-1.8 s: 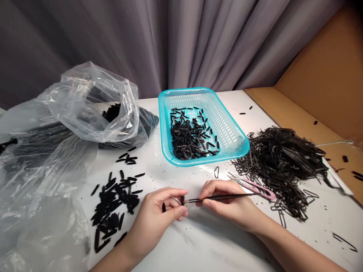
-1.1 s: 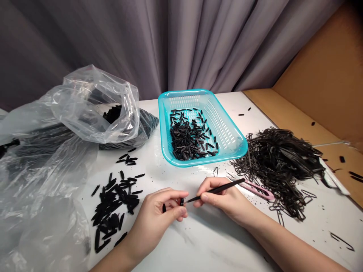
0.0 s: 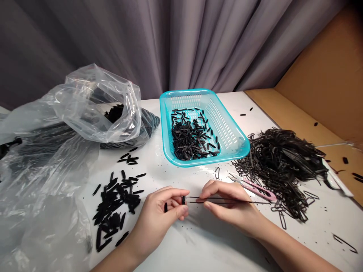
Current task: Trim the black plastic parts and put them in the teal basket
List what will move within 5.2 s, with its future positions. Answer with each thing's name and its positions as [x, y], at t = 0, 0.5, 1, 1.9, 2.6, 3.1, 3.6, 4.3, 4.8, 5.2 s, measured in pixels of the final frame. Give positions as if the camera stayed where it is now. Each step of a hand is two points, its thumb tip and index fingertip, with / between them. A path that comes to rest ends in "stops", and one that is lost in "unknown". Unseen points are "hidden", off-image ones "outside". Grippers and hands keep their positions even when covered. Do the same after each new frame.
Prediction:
black tweezers: [226, 200] [226, 201] [229, 211] [228, 221] [229, 223] [229, 219] [227, 194] [229, 194] [232, 196] [233, 202]
small black plastic part: [166, 207] [166, 207] [165, 206] [165, 206] [165, 206] [165, 205] [170, 182] [182, 207] [177, 198] [178, 198]
left hand: [186, 206]/[190, 196] [186, 207]/[191, 194] [187, 207]/[190, 195] [187, 205]/[189, 196] [187, 205]/[189, 194] [186, 203]/[183, 187] [196, 181]/[198, 161] [182, 201]/[183, 185] [187, 202]/[184, 195] [185, 201]/[184, 197]
right hand: [206, 205]/[201, 203] [206, 205]/[202, 204] [206, 206]/[200, 209] [206, 214]/[198, 211] [205, 215]/[197, 213] [209, 202]/[200, 201] [207, 190]/[204, 190] [209, 189]/[207, 188] [211, 190]/[209, 187] [211, 198]/[207, 194]

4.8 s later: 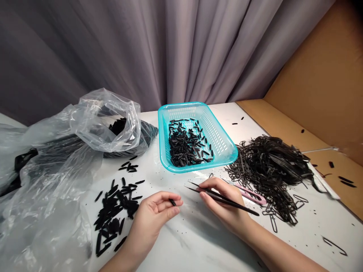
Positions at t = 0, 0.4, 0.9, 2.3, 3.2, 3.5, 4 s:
black tweezers: [221, 199] [221, 204] [222, 205] [217, 206] [208, 213] [216, 202] [218, 205]
small black plastic part: [172, 202] [173, 202] [177, 208] [178, 208] stops
left hand: [181, 206]/[178, 200] [179, 205]/[178, 202] [181, 213]/[181, 207] [180, 209]/[181, 201] [180, 205]/[174, 205] [180, 207]/[174, 206] [181, 209]/[175, 208]
right hand: [203, 194]/[201, 191] [203, 201]/[199, 197] [203, 203]/[200, 200] [199, 210]/[196, 212] [196, 221]/[196, 222] [200, 207]/[199, 208] [199, 209]/[197, 210]

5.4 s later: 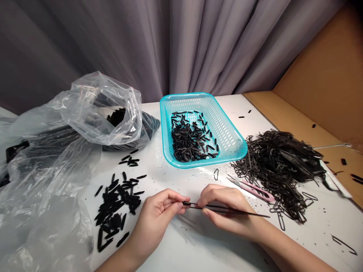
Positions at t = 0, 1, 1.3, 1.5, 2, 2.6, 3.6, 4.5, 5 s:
black tweezers: [227, 209] [225, 202] [231, 208] [227, 208] [225, 208] [219, 197] [230, 217] [219, 237] [223, 229]
left hand: [183, 202]/[187, 202] [183, 200]/[183, 200] [183, 201]/[182, 200] [184, 202]/[183, 201] [182, 202]/[184, 201] [183, 203]/[183, 203] [183, 201]/[180, 199] stops
right hand: [205, 212]/[201, 212] [204, 212]/[202, 214] [204, 209]/[201, 208] [205, 210]/[201, 210] [203, 209]/[200, 211] [201, 203]/[199, 206] [207, 214]/[199, 213] [209, 224]/[194, 214] [209, 209]/[200, 201]

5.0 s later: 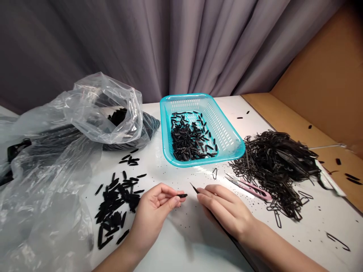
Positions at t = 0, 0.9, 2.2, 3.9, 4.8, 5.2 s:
black tweezers: [221, 225] [218, 232] [230, 225] [216, 234] stops
small black plastic part: [182, 196] [177, 193] [185, 172] hidden hidden hidden
left hand: [180, 196]/[178, 196] [174, 194]/[170, 198] [180, 171]/[175, 173] [191, 260]/[202, 242] [309, 155]/[341, 151] outside/[238, 256]
right hand: [208, 206]/[198, 198] [200, 209]/[187, 202] [205, 205]/[194, 195] [224, 212]/[207, 204] [342, 213]/[349, 171] [286, 196]/[276, 178]

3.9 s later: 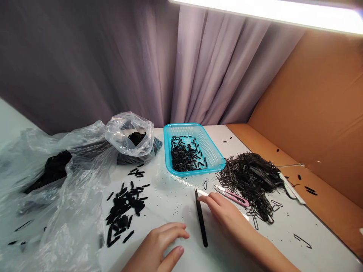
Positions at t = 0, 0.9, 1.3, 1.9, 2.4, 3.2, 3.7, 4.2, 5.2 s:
black tweezers: [201, 218] [201, 218] [201, 218] [201, 218] [203, 216] [203, 213] [207, 199] [203, 205] [203, 194]
small black plastic part: hidden hidden hidden hidden hidden [121, 197] [179, 205] [177, 199] [180, 202]
pile of black plastic parts: [125, 207] [125, 207] [125, 207] [128, 203] [136, 199] stops
left hand: [186, 241]/[194, 229] [247, 162]/[268, 162] [211, 256]/[217, 233] [141, 189]/[138, 176] [136, 168]/[143, 166] [122, 200]/[123, 200] [180, 204]/[180, 205] [180, 202]/[176, 203] [180, 204]/[186, 200]
right hand: [212, 212]/[199, 206] [275, 199]/[276, 173] [252, 196]/[247, 185] [200, 203]/[195, 203] [194, 208]/[193, 199] [199, 207]/[192, 197] [200, 201]/[200, 199] [202, 203]/[200, 208] [197, 196]/[198, 202]

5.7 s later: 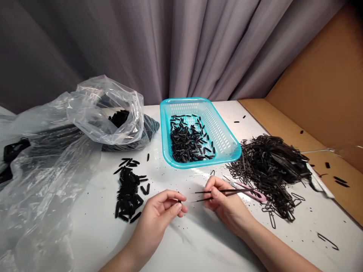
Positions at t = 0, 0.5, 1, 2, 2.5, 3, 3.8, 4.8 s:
black tweezers: [220, 193] [221, 196] [221, 205] [216, 196] [225, 211] [234, 236] [335, 179] [225, 213]
small black plastic part: [180, 202] [178, 199] [181, 203] [185, 207] [183, 203] [183, 202] hidden [168, 197]
left hand: [181, 203]/[185, 200] [181, 202]/[182, 192] [184, 205]/[187, 195] [187, 208]/[191, 200] [185, 207]/[188, 197] [183, 205]/[187, 195] [192, 220]/[195, 217] [170, 199]/[168, 199]
right hand: [209, 189]/[209, 193] [204, 203]/[202, 195] [199, 212]/[198, 204] [201, 201]/[202, 204] [200, 214]/[198, 216] [209, 221]/[199, 216] [323, 153]/[326, 141] [209, 212]/[192, 192]

